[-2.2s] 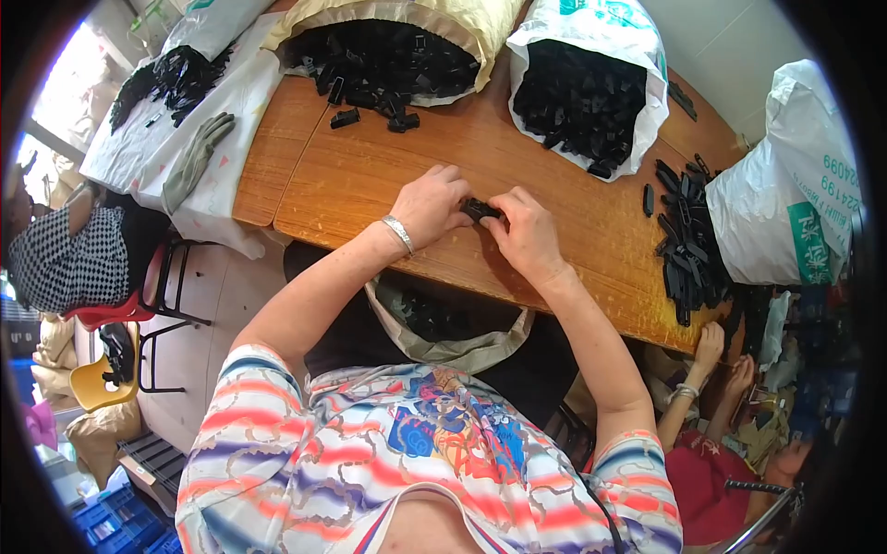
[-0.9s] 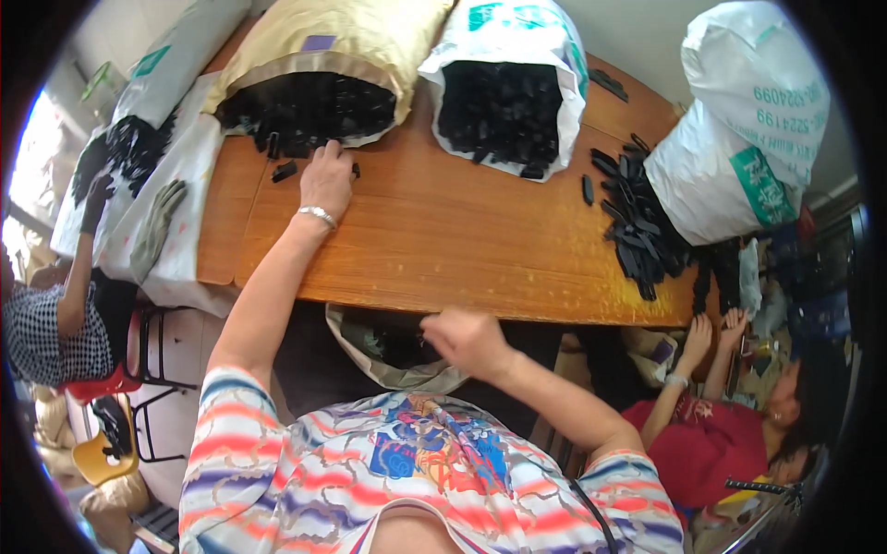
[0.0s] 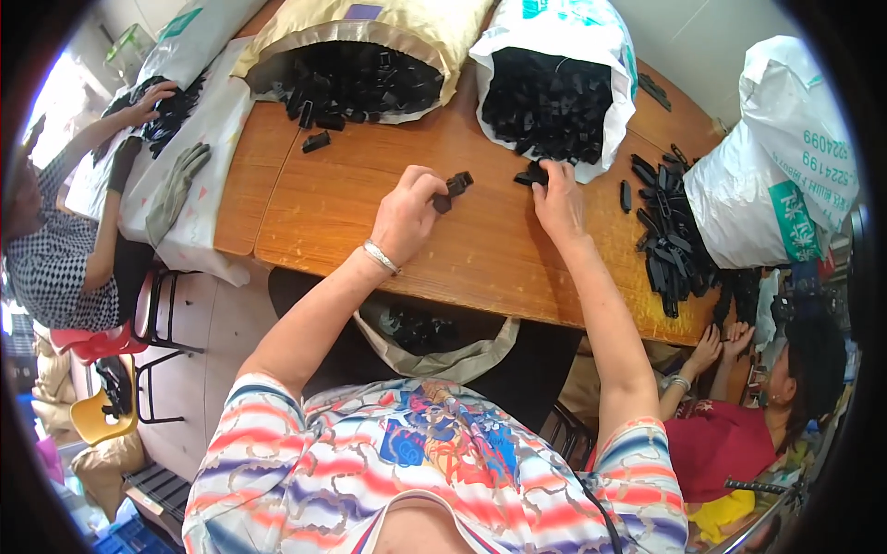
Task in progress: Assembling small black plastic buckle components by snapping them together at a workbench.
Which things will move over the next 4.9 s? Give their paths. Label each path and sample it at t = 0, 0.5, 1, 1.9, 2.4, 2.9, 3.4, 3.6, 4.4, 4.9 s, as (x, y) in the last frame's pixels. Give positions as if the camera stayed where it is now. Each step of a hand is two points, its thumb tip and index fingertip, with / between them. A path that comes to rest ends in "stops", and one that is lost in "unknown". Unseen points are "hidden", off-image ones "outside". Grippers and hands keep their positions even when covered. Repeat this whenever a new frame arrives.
black plastic buckle frame: (442, 202) (440, 220) (459, 230) (443, 231) hidden hidden hidden hidden hidden hidden
black plastic buckle frame: (455, 186) (441, 169) (441, 169) (441, 169) (441, 169) (446, 199) (452, 215) (449, 216) (439, 214) hidden
black plastic buckle insert: (524, 179) (518, 188) (486, 224) (451, 231) hidden hidden hidden hidden hidden hidden
black plastic buckle insert: (538, 172) (529, 177) (531, 182) (531, 182) (531, 182) (530, 178) (501, 215) (501, 209) (444, 217) hidden
left hand: (432, 205)/(443, 194) (430, 227)/(435, 217) (452, 241)/(461, 222) (436, 238)/(436, 222) (435, 172)/(449, 160) (442, 207)/(443, 195) (454, 229)/(466, 206) (436, 220)/(439, 195) (439, 223)/(439, 204) (465, 169)/(459, 158)
right hand: (534, 184)/(541, 162) (524, 195)/(531, 184) (500, 225)/(505, 229) (458, 247)/(459, 225) (436, 338)/(437, 317) (523, 178)/(532, 165) (511, 211)/(511, 203) (503, 217)/(502, 205) (458, 234)/(455, 213) (422, 355)/(419, 335)

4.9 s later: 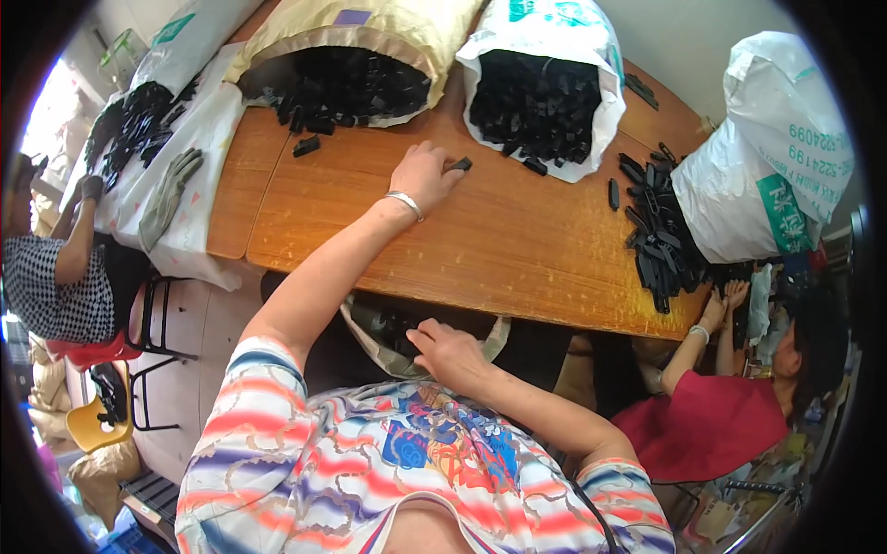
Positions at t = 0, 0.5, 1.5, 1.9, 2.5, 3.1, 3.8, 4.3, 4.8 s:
black plastic buckle frame: (459, 165) (465, 197) (464, 209) (458, 208) (440, 282) hidden hidden hidden hidden
black plastic buckle insert: (535, 166) (534, 167) (514, 209) (471, 207) (443, 280) hidden hidden hidden hidden
bunch of black plastic buckle frames: hidden hidden hidden hidden (322, 121) (337, 116) (381, 165) (378, 158) (371, 172)
left hand: (455, 171)/(449, 161) (467, 210)/(453, 192) (446, 213)/(447, 198) (450, 214)/(449, 201) (406, 191)/(412, 177) (354, 119)/(341, 88) (406, 87)/(391, 61) (406, 119)/(406, 100) (366, 164)/(373, 138)
right hand: (416, 356)/(412, 337) (534, 172)/(536, 159) (520, 206)/(509, 195) (473, 213)/(473, 201) (449, 290)/(448, 271) (427, 348)/(421, 329) (428, 356)/(422, 341) stops

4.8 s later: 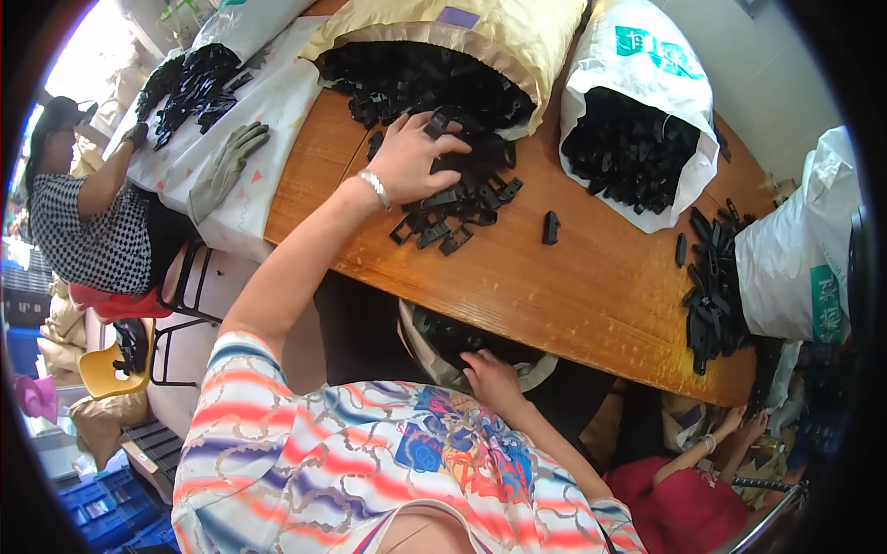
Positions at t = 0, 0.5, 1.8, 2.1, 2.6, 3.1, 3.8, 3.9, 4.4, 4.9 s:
bunch of black plastic buckle frames: (455, 183) (479, 200) (503, 172) stops
black plastic buckle frame: (550, 227) (550, 227) (571, 244) (581, 250) stops
black plastic buckle frame: (438, 125) (437, 192) (507, 299) (510, 296) (551, 265) stops
black plastic buckle frame: hidden hidden (519, 228) (497, 250) (519, 273) (533, 294) (529, 286) (528, 286) (530, 293) hidden
left hand: (451, 174)/(462, 147) (464, 243)/(475, 186) (513, 235)/(520, 220) (496, 256)/(499, 243) (514, 276)/(523, 270) (521, 298)/(544, 282) (520, 297)/(527, 276) (520, 298)/(527, 276) (521, 300)/(528, 281) (537, 270)/(557, 247)
right hand: (465, 372)/(462, 356) (509, 285)/(502, 272) (579, 243)/(579, 233) (502, 304)/(517, 285) (556, 262)/(563, 259) (601, 199)/(599, 190) (544, 299)/(550, 282) (541, 302)/(547, 285) (538, 313)/(546, 282) (475, 362)/(477, 343)

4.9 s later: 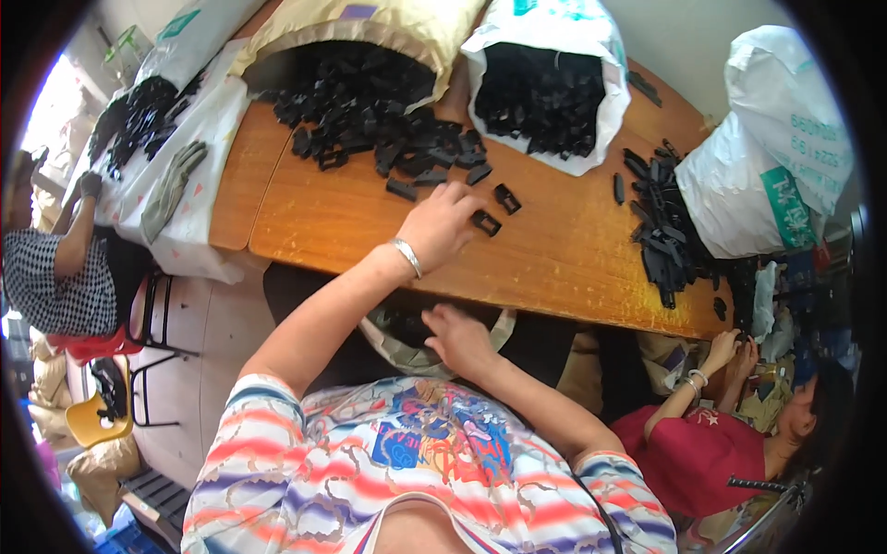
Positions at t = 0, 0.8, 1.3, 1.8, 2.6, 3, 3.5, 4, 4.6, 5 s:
black plastic buckle frame: (507, 198) (507, 198) (507, 198) (507, 198) (507, 198) (503, 206) (497, 224) (506, 241) (485, 236) (482, 237)
black plastic buckle frame: (485, 222) (479, 248) (477, 247) (476, 243) (445, 288) hidden hidden hidden hidden hidden
black plastic buckle insert: hidden hidden (531, 174) (503, 222) (450, 291) hidden hidden hidden hidden hidden
black plastic buckle insert: hidden hidden hidden (533, 174) (533, 174) (533, 174) (530, 177) (529, 197) (508, 233) (488, 240)
left hand: (468, 229)/(482, 202) (470, 259)/(474, 240) (469, 259)/(473, 237) (467, 254)/(470, 234) (427, 281)/(442, 265) (493, 209)/(504, 193) (486, 225)/(487, 212) (499, 247)/(499, 231) (479, 247)/(483, 226) (479, 249)/(485, 225)
right hand: (429, 336)/(426, 315) (524, 148)/(531, 145) (534, 181)/(535, 167) (506, 234)/(512, 219) (465, 302)/(461, 284) (486, 281)/(483, 277) (524, 181)/(530, 172) (523, 212)/(543, 210) (504, 245)/(510, 230) (495, 258)/(495, 235)

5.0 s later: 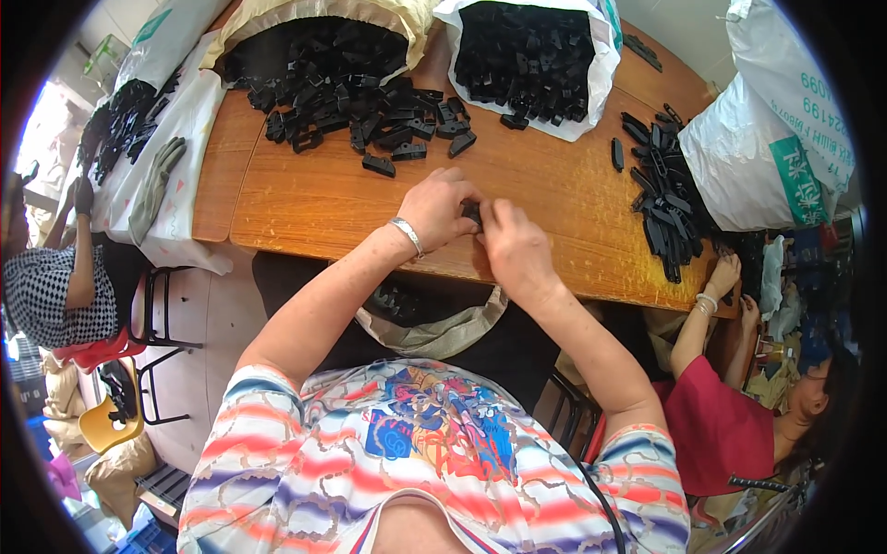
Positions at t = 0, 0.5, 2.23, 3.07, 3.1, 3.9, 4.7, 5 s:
black plastic buckle frame: (462, 144) (466, 140) (455, 188) (455, 195) (457, 198) hidden hidden hidden
black plastic buckle frame: (378, 165) (378, 165) (378, 165) (378, 165) (378, 165) (470, 192) (459, 191) (458, 191)
black plastic buckle insert: hidden hidden (504, 113) (504, 113) (504, 113) (505, 116) (470, 190) (463, 192)
left hand: (470, 224)/(475, 199) (461, 144)/(463, 134) (452, 197)/(450, 181) (452, 200)/(453, 184) (454, 200)/(456, 184) (463, 190)/(460, 179) (455, 199)/(452, 181) (454, 196)/(453, 180)
right hand: (486, 233)/(486, 208) (421, 313)/(415, 289) (477, 191)/(477, 175) (471, 212)/(469, 185) (474, 212)/(471, 185) (512, 132)/(505, 119) (476, 197)/(469, 180) (472, 199)/(469, 171)

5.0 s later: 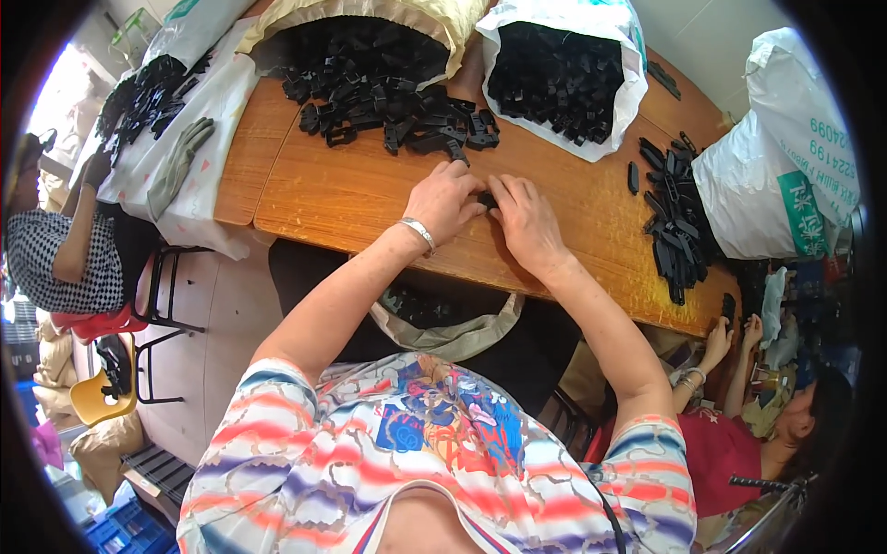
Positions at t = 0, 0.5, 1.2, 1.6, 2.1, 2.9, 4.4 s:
black plastic buckle frame: (485, 199) (486, 197) (477, 240) hidden hidden hidden hidden
black plastic buckle insert: (491, 201) (495, 196) (481, 243) hidden hidden hidden hidden
black plastic buckle frame: (457, 152) (457, 152) (457, 152) (463, 162) (484, 192) (494, 208) (492, 209)
bunch of black plastic buckle inserts: hidden hidden hidden (578, 114) (573, 106) (540, 140) (545, 165)
black plastic buckle insert: hidden hidden hidden hidden hidden (525, 187) (520, 227)
left hand: (478, 205)/(478, 189) (480, 206)/(479, 190) (467, 219)/(472, 205) (450, 163)/(462, 149) (484, 207)/(480, 186) (488, 219)/(497, 197) (478, 215)/(479, 196)
right hand: (496, 209)/(495, 182) (500, 203)/(501, 185) (484, 253)/(485, 230) (437, 328)/(433, 313) (571, 99)/(595, 75) (543, 131)/(554, 114) (529, 232)/(528, 211)

